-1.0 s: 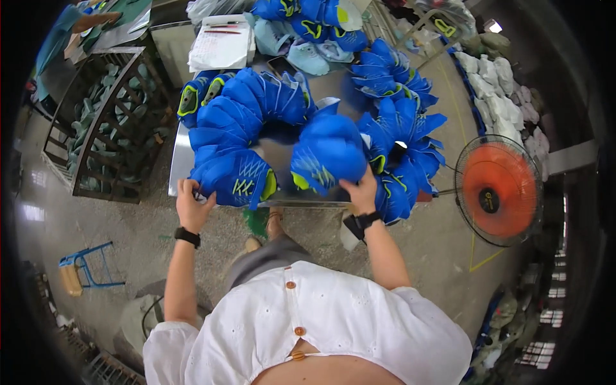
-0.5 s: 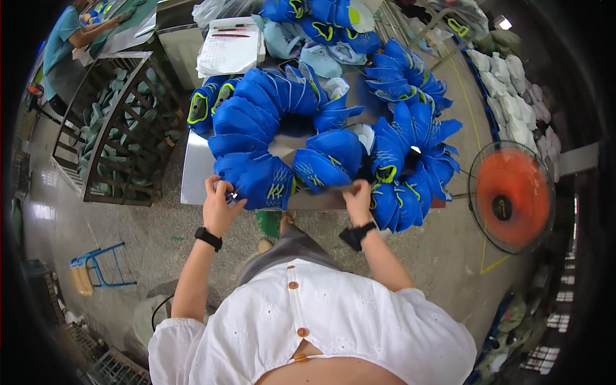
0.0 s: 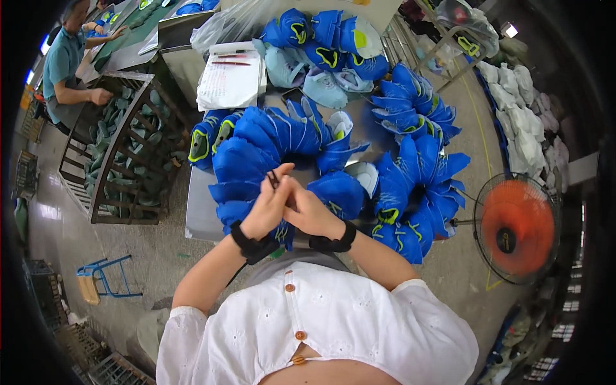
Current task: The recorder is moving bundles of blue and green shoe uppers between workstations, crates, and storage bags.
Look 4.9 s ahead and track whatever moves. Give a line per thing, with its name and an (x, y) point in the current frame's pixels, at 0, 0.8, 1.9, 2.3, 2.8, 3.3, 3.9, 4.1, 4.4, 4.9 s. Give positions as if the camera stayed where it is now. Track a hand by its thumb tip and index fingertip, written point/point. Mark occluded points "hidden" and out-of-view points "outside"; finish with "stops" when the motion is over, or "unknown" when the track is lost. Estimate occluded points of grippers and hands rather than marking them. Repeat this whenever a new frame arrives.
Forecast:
long stack of blue shoe uppers: (243, 164) (249, 169) (247, 171) (250, 171) (250, 168) (257, 169) (260, 154) (264, 149) (260, 159) (259, 154)
short bundle of blue shoe uppers: (313, 130) (304, 145) (308, 150) (305, 134) (316, 137) (316, 137) (315, 140) (315, 136) (321, 136) (325, 129)
small black thread snips: (273, 180) hidden hidden hidden hidden hidden hidden hidden hidden (308, 133)
black tying cord: hidden hidden hidden hidden (291, 144) (287, 144) (282, 143) (294, 141) (297, 136) (318, 130)
left hand: (280, 178)/(287, 169) (252, 142)/(255, 131) (260, 140)/(260, 138) (264, 149)/(264, 148) (243, 159)/(248, 150) (292, 148)/(284, 147) (264, 136)/(263, 148) (278, 137)/(285, 147) (280, 136)/(280, 139) (314, 140)/(310, 133)
right hand: (282, 205)/(279, 186) (277, 119)/(281, 115) (296, 129)/(288, 116) (330, 122)/(324, 108) (323, 157)/(320, 145) (319, 158)/(316, 146) (317, 159)/(324, 156) (313, 145)/(312, 146) (312, 135)/(316, 139) (313, 113)/(319, 124)

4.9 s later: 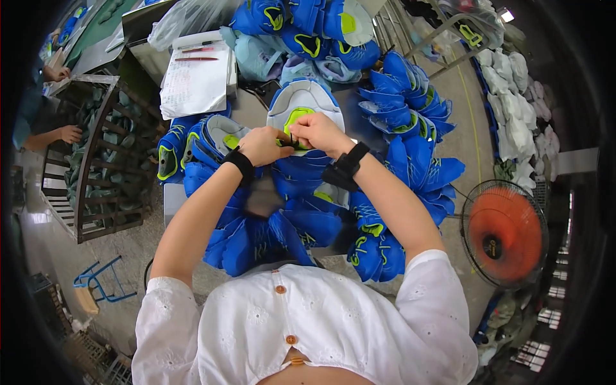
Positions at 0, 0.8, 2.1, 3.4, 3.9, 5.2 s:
long stack of blue shoe uppers: (223, 195) (223, 195) (223, 195) (200, 226) (196, 221) (48, 159)
short bundle of blue shoe uppers: (304, 135) (308, 138) (332, 137) (323, 138) (323, 138) hidden
small black thread snips: (284, 141) (254, 112) hidden hidden hidden hidden
left hand: (291, 150)/(287, 140) (271, 115)/(275, 115) (335, 131)/(330, 106) (208, 259)/(196, 240) (213, 262)/(177, 229) (68, 207)/(54, 169)
right hand: (289, 123)/(296, 137) (303, 113)/(309, 115) (440, 104)/(437, 102) (303, 250)/(300, 245) (287, 255)/(273, 245) (66, 129)/(74, 110)

